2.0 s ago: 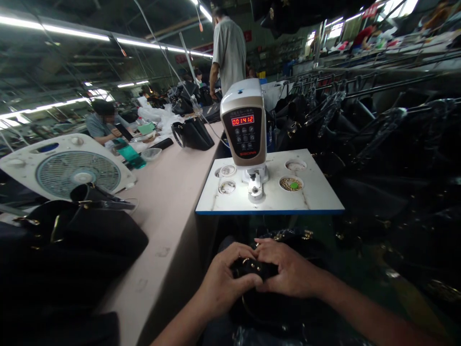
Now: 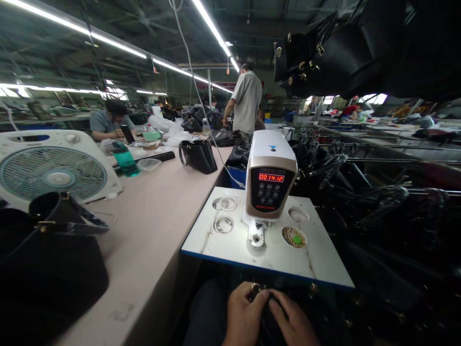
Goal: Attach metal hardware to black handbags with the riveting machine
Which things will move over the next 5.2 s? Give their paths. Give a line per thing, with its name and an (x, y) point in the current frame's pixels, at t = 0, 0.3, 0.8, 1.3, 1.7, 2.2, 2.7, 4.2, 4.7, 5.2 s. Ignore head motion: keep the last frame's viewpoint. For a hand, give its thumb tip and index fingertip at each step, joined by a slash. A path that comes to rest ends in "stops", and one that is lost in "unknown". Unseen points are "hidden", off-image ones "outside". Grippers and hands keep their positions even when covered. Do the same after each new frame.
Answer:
black handbag with gold hardware: (268, 325) (266, 315) (264, 315) (266, 296) (266, 282) (264, 271) stops
left hand: (266, 291)/(263, 302) (262, 274)/(259, 287) (259, 263)/(259, 274) (260, 248)/(259, 259) (252, 239)/(255, 247) (250, 235)/(251, 243) (252, 234)/(251, 240) (252, 231)/(250, 236) (253, 229)/(254, 229) (252, 231)/(254, 233)
right hand: (271, 302)/(265, 293) (268, 285)/(264, 285) (263, 274)/(261, 270) (264, 255)/(264, 265) (260, 237)/(264, 251) (258, 235)/(263, 249) (254, 230)/(256, 236) (262, 235)/(265, 249) (262, 232)/(263, 242) (263, 234)/(267, 245)

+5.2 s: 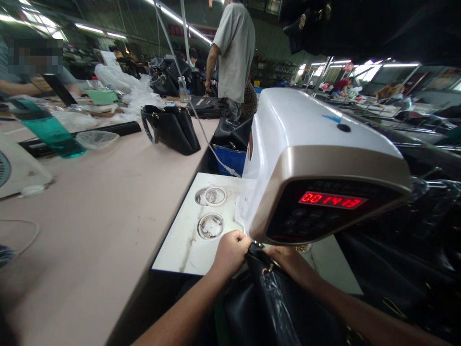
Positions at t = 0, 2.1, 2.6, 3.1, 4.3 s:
black handbag with gold hardware: (272, 302) outside outside outside outside
left hand: (249, 241)/(252, 242) outside unknown

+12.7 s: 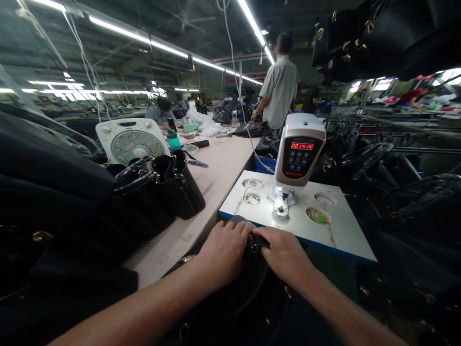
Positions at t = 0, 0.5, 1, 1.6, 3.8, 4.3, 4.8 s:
black handbag with gold hardware: (241, 293) (235, 294) (234, 284) (226, 309) hidden hidden hidden
left hand: (247, 254)/(253, 227) (235, 240)/(241, 236) (228, 240)/(234, 240) (232, 282)/(240, 274) unknown
right hand: (264, 247)/(249, 239) (257, 242)/(245, 237) (258, 240)/(241, 236) (255, 285)/(246, 270) unknown

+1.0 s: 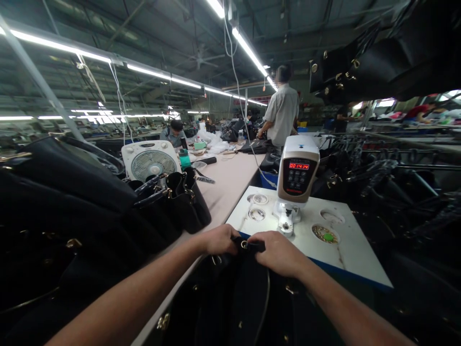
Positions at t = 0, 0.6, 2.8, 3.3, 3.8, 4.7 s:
black handbag with gold hardware: (238, 300) (229, 325) hidden hidden hidden (298, 310)
left hand: (233, 254)/(239, 254) (236, 297)/(244, 290) unknown
right hand: (262, 255)/(246, 250) (259, 302)/(250, 286) unknown

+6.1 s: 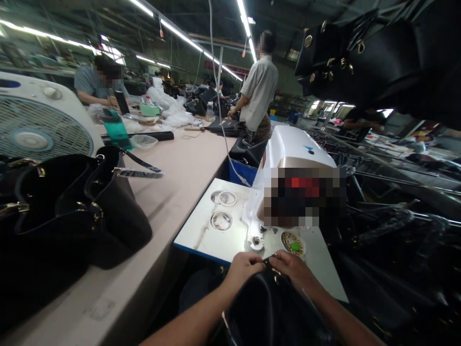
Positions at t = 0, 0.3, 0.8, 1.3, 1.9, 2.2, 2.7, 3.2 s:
black handbag with gold hardware: (265, 309) (258, 297) (261, 291) (267, 306) (264, 302) (264, 294) (261, 252) (261, 277)
left hand: (262, 268)/(265, 272) (258, 252)/(258, 257) (286, 323)/(282, 315) (259, 260)/(254, 267) (256, 258)/(258, 265) (256, 253)/(255, 260) (252, 246)/(248, 250) (252, 245)/(250, 250)
right hand: (269, 259)/(272, 269) (264, 248)/(270, 257) (257, 248)/(263, 260) (260, 246)/(265, 260) (263, 242)/(270, 255) (265, 239)/(271, 253) (259, 233)/(261, 239) (263, 243)/(261, 246)

